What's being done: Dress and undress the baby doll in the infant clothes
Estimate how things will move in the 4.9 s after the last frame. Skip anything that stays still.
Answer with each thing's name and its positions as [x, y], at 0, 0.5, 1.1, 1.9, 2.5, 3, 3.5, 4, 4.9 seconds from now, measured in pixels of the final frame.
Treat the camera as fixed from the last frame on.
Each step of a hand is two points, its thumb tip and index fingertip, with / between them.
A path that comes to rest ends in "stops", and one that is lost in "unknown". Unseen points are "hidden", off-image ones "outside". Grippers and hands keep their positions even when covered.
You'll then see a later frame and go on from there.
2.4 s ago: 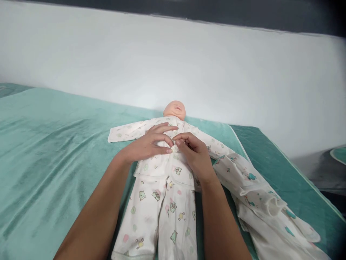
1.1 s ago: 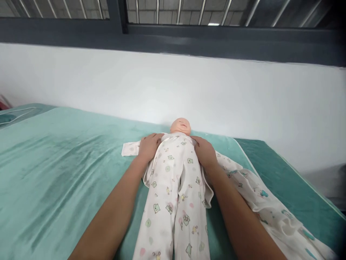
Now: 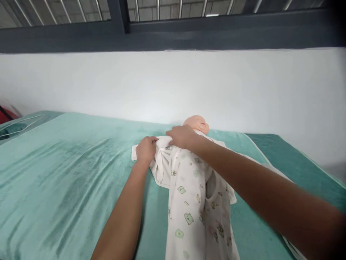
baby doll: [189, 157] [194, 160] [188, 156] [181, 151] [177, 148] [172, 151] [180, 156] stops
baby shirt with pastel print: [160, 165] [162, 167] [159, 169] [221, 175] [219, 172] [218, 172] [217, 172] [220, 173] [220, 173]
baby pants with pastel print: [196, 206] [196, 206] [196, 206] [196, 206] [196, 206] [196, 206] [196, 206] [189, 207] [190, 228]
right hand: [171, 143]/[172, 140] [172, 141]/[173, 139] [214, 148]/[208, 140] [229, 153]/[223, 147] [238, 155]/[234, 147] [240, 150]/[233, 145] [228, 148]/[225, 145] [195, 151]/[193, 141] [202, 165]/[214, 173]

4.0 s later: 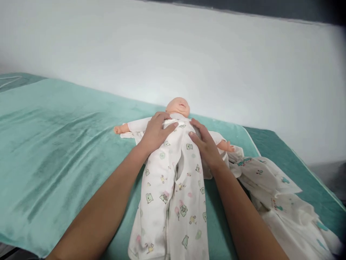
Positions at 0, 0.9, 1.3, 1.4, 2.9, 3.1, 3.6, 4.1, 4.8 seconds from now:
baby pants with pastel print: [173, 186] [171, 203] [170, 202] [171, 204] [166, 199] [166, 206] [169, 202] [169, 213] outside
left hand: [175, 123]/[173, 120] [161, 137]/[155, 145] [159, 155]/[152, 150] [158, 153]/[151, 151] [153, 188]/[146, 181] [152, 234]/[148, 186] outside/[158, 203] outside/[152, 208] unknown
right hand: [189, 133]/[190, 123] [194, 148]/[205, 158] [191, 172]/[193, 164] [191, 171]/[194, 166] [186, 192]/[192, 193] [183, 214]/[188, 207] outside/[183, 213] outside unknown

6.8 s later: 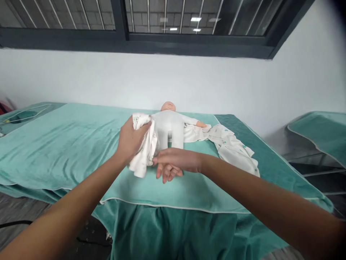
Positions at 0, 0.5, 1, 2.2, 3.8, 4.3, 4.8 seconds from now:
baby doll: [169, 128] [170, 128] [166, 119] [118, 120] stops
baby shirt with pastel print: [192, 133] [192, 133] [192, 133] [179, 129] [97, 235] hidden hidden
baby pants with pastel print: [143, 144] [146, 165] [146, 165] [151, 155] [72, 228] hidden hidden
left hand: [151, 123]/[147, 121] [166, 126]/[163, 128] unknown
right hand: [152, 158]/[158, 161] [172, 110]/[182, 104] [165, 101]/[167, 104] [171, 119]/[177, 120] [158, 241]/[145, 222] unknown

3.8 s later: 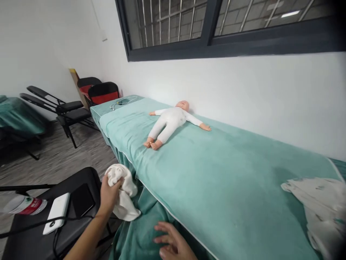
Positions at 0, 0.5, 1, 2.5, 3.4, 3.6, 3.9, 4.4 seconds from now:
white baby shirt with teal print: [327, 224] [327, 224] [327, 224] [286, 198] [264, 195] [255, 192] [247, 181] [262, 191]
white baby pants with teal print: [314, 194] [314, 194] [314, 194] [250, 158] [261, 175] [261, 179] [331, 215] outside

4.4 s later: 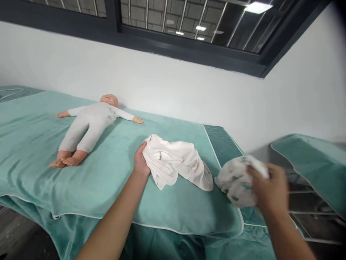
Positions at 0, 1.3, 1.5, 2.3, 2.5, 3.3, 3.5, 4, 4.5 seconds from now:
white baby shirt with teal print: [173, 160] [157, 167] [169, 181] [160, 162] [166, 178] [160, 165] [160, 162] [158, 161] [160, 147]
white baby pants with teal print: [242, 181] [234, 184] stops
left hand: [148, 141]/[154, 140] [139, 88]/[145, 90] [135, 78]/[143, 85] [138, 106]/[137, 107] [130, 103]/[130, 97] [129, 130]/[120, 133] [135, 131]/[128, 129] [151, 144]/[152, 141] [156, 133]/[153, 127]
right hand: [235, 168]/[239, 167] [205, 141]/[204, 142] [214, 136]/[199, 139] [187, 148]/[200, 143] [189, 139]/[201, 134] [214, 139]/[210, 138] [202, 138]/[200, 136] [166, 147]/[169, 142] [166, 136]/[171, 129]

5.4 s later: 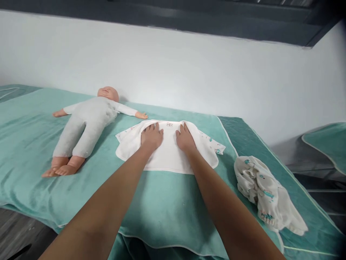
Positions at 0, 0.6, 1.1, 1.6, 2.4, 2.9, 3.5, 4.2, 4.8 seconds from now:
left hand: [162, 128]/[157, 121] [161, 138]/[153, 130] [160, 141]/[154, 133] [156, 140]/[156, 136] [166, 171]/[160, 177] [155, 162]/[150, 174] [153, 160]/[146, 172] [126, 142]/[126, 139] [114, 133]/[114, 127]
right hand: [179, 130]/[182, 124] [176, 140]/[182, 132] [179, 152]/[179, 154] [165, 144]/[169, 136] [169, 131]/[171, 126] [173, 158]/[171, 148] [226, 141]/[226, 137] [176, 146]/[178, 135] [157, 164]/[160, 149]

